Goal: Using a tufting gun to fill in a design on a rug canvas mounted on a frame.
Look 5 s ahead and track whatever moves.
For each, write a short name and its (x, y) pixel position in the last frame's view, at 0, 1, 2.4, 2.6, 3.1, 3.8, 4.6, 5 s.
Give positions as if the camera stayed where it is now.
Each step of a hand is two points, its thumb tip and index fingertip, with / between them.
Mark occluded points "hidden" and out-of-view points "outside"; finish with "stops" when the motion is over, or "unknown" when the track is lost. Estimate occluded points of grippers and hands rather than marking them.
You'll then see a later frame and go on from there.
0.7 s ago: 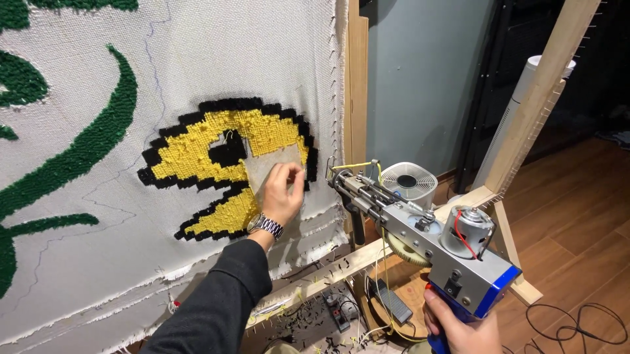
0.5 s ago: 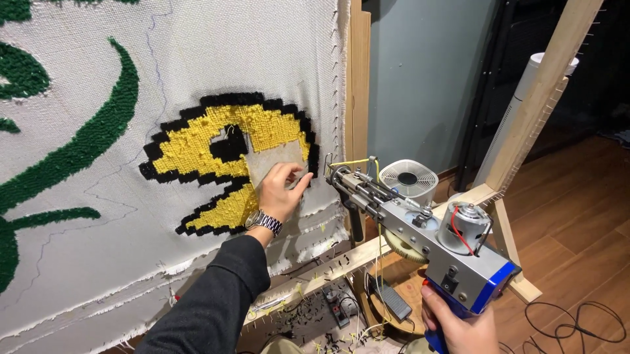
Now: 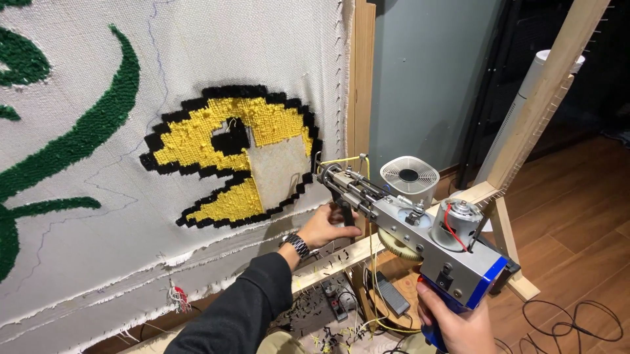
silver and blue tufting gun: (421, 238) (403, 243) (380, 232) (375, 229) (365, 237) (355, 235) (354, 225) (351, 218)
left hand: (357, 232)/(350, 215) (358, 231)/(343, 226) (345, 223)/(338, 218) (340, 218)/(330, 216) (327, 211)/(325, 211) (293, 201)/(289, 215) (290, 192)/(287, 205) (290, 184)/(284, 198)
right hand: (418, 285)/(424, 279) (402, 288)/(408, 284) (382, 274)/(393, 260) (374, 271)/(393, 255) (362, 280)/(377, 263) (347, 272)/(364, 254) (341, 267)/(360, 250) (336, 260)/(354, 249)

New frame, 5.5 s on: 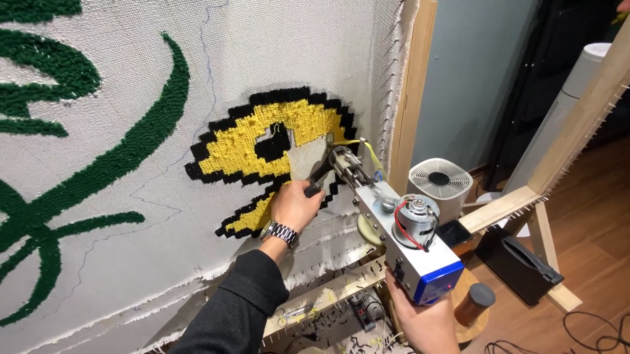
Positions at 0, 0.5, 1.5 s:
silver and blue tufting gun: (400, 227) (400, 221) (483, 251)
left hand: (322, 191)/(317, 204) (322, 184)/(317, 198) (411, 224)/(404, 221)
right hand: (385, 279)/(404, 276) (385, 273)/(397, 278) (487, 310)/(522, 278)

